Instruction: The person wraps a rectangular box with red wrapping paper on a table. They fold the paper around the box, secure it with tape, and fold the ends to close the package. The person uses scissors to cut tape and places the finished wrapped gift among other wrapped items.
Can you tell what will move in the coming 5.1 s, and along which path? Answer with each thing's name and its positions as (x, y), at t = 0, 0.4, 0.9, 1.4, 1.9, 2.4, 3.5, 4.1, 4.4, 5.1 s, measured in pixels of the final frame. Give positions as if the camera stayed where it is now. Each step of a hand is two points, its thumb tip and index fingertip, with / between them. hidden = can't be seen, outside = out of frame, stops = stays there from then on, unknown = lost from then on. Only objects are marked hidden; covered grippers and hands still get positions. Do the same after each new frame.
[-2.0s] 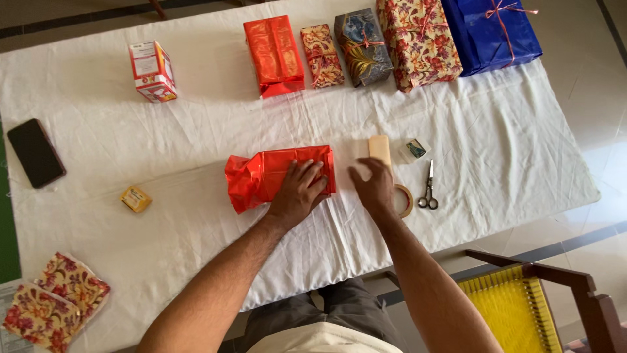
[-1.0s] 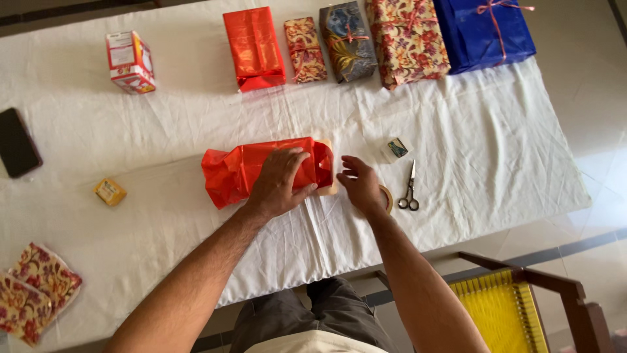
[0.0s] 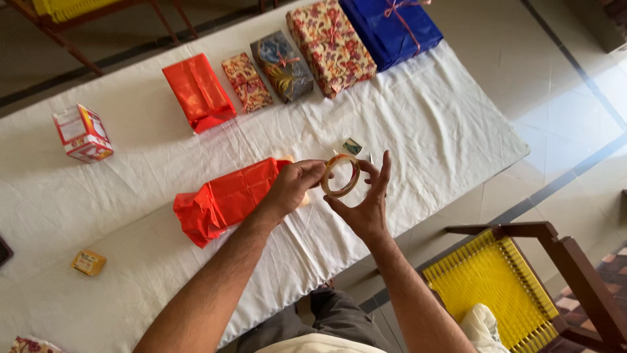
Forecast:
roll of clear tape: (340, 176) (350, 156) (348, 156) (354, 187) (358, 194) (359, 185) (331, 185) (333, 194) (327, 190) (348, 172)
metal scissors: (371, 162) (371, 162) (371, 162) (371, 162) (377, 176) (380, 172) (377, 171) (373, 174) (375, 173) (373, 187)
left hand: (322, 163)/(331, 168) (345, 170)/(349, 154) (365, 175)/(370, 129) (380, 166)/(393, 135) (372, 163)/(386, 138) (358, 155)/(373, 125) (345, 154)/(370, 122) (351, 168)/(375, 132) (341, 161)/(363, 121) (347, 139)/(356, 90)
right hand: (328, 199)/(388, 153) (378, 157)/(366, 139) (378, 143)/(373, 140) (404, 130)/(406, 132) (378, 186)/(389, 168) (378, 192)/(386, 188) (395, 196)/(381, 188) (399, 198)/(378, 193) (385, 199)/(381, 193) (366, 175)/(369, 168)

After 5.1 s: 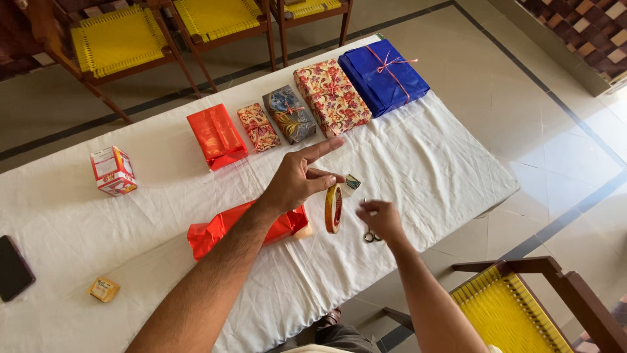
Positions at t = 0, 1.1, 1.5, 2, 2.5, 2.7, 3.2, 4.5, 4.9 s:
box in red wrapping paper: (243, 226) (243, 226) (243, 226) (243, 226) (221, 216) (227, 216) (217, 215) (240, 251) (239, 251)
roll of clear tape: (333, 209) (346, 237) stops
left hand: (330, 180)/(336, 139) (336, 204)/(321, 158) (324, 216)/(314, 162) (286, 209)/(292, 155) (274, 229)/(270, 178) (267, 244)/(265, 191) (268, 240)/(256, 191) (251, 216)/(252, 210) (260, 215)/(259, 214)
right hand: (358, 212)/(361, 205) (356, 232)/(359, 224) (343, 198)/(344, 194) (304, 181)/(303, 176) (301, 201)/(329, 175) (295, 210)/(326, 180) (280, 209)/(288, 173) (274, 210)/(303, 182) (267, 217)/(286, 184)

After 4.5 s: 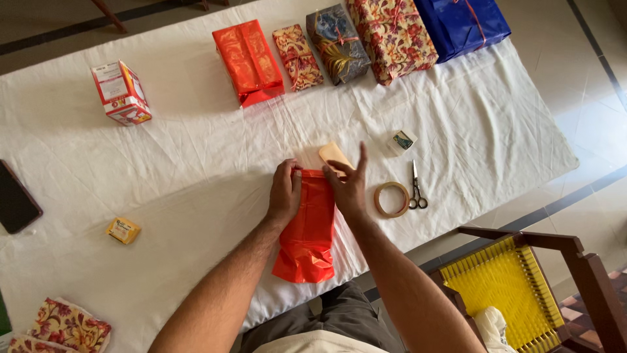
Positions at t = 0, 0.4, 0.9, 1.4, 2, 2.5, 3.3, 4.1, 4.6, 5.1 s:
box in red wrapping paper: (308, 224) (308, 225) (304, 224) (307, 224) (308, 223) (308, 226) (308, 225) (305, 223) (306, 215) (309, 185)
left hand: (298, 172)/(298, 165) (308, 173)/(306, 171) (311, 172)/(306, 168) (305, 172)/(301, 167) (305, 174)/(303, 169) (305, 175)/(302, 168) (306, 174)/(309, 168) (291, 173)/(278, 159) (275, 164)/(274, 174) (261, 172)/(266, 151)
right hand: (326, 171)/(365, 144) (316, 176)/(341, 142) (323, 175)/(344, 149) (329, 174)/(356, 150) (326, 176)/(327, 164) (317, 177)/(327, 156) (314, 193)/(339, 169) (324, 206)/(346, 196) (345, 173)/(332, 187) (347, 173)/(331, 168)

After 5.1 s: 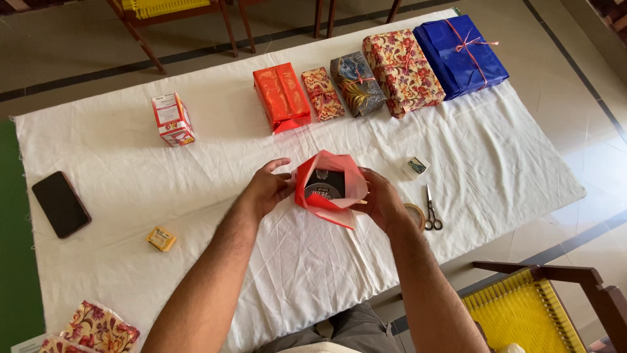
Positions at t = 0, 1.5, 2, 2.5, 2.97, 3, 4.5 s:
box in red wrapping paper: (328, 187) (320, 182) (319, 173) (322, 172) (324, 181) (323, 181) (322, 168)
left hand: (285, 177)/(289, 161) (316, 196)/(307, 154) (315, 189)/(307, 157) (318, 172)/(306, 143) (350, 148)/(354, 152) (350, 150)/(353, 154) (313, 158)/(299, 150)
right hand: (364, 171)/(349, 170) (295, 162)/(287, 157) (332, 164)/(330, 141) (339, 174)/(346, 160) (335, 181)/(343, 167) (335, 181)/(343, 168) (340, 164)/(343, 159)

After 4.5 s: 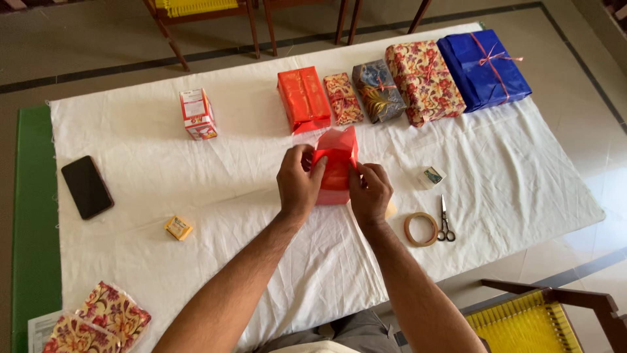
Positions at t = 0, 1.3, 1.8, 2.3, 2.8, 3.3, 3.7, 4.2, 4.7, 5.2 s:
left hand: (325, 158)/(313, 150) (326, 191)/(304, 144) (324, 195)/(306, 154) (325, 192)/(310, 155) (329, 198)/(321, 163) (330, 199)/(323, 172) (328, 199)/(322, 168) (328, 194)/(321, 165) (328, 189)/(325, 168) (332, 190)/(325, 173)
right hand: (352, 166)/(355, 162) (336, 164)/(358, 127) (323, 148)/(319, 136) (340, 177)/(335, 167) (333, 177)/(316, 156) (338, 159)/(326, 146) (334, 153)/(329, 144) (341, 146)/(330, 137) (334, 182)/(328, 174) (344, 183)/(342, 174)

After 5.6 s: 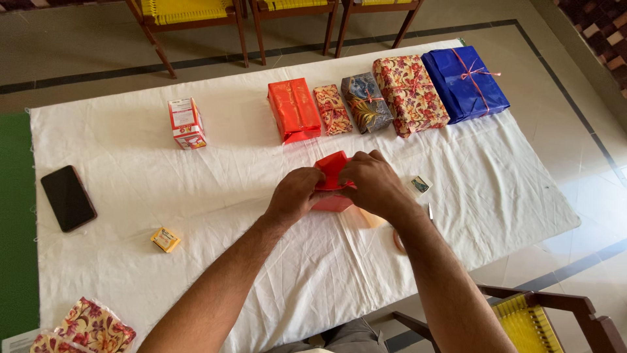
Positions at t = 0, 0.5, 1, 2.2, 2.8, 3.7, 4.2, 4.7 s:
left hand: (329, 195)/(320, 182) (326, 198)/(322, 180) (327, 192)/(324, 176) (335, 174)/(325, 161) (335, 171)/(326, 162) (333, 164)/(323, 170) (348, 188)/(330, 146) (341, 170)/(334, 149)
right hand: (339, 193)/(341, 184) (328, 166)/(328, 153) (372, 143)/(370, 129) (352, 180)/(353, 163) (352, 175)/(354, 165) (364, 160)/(353, 173) (360, 168)/(358, 168) (363, 170)/(359, 167)

